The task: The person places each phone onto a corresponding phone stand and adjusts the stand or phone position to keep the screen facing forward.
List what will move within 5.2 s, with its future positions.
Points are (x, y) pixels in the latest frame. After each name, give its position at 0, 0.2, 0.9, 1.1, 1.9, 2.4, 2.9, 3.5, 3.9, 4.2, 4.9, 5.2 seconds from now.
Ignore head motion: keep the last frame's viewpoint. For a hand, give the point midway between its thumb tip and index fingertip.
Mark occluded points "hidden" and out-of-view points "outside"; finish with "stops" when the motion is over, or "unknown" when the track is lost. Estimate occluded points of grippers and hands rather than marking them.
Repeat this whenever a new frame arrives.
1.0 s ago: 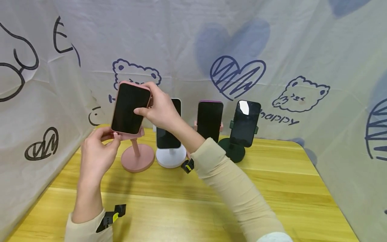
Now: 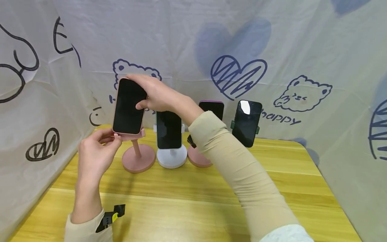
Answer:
phone with pink case: (130, 107) (130, 107) (129, 109) (128, 112) (126, 115) (125, 116) (125, 117) (127, 132) (127, 132) (127, 132) (129, 139) (129, 139)
right hand: (132, 93) (133, 93) (130, 96) (128, 98) (125, 100) (125, 101) (124, 103) (125, 119) (126, 118) (126, 119) (129, 127) (127, 127)

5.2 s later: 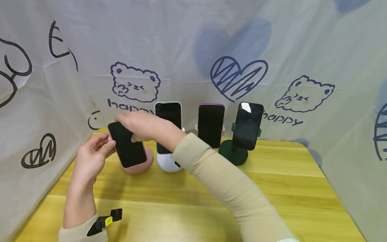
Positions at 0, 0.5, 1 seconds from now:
right hand: (126, 132) (127, 126) (124, 123)

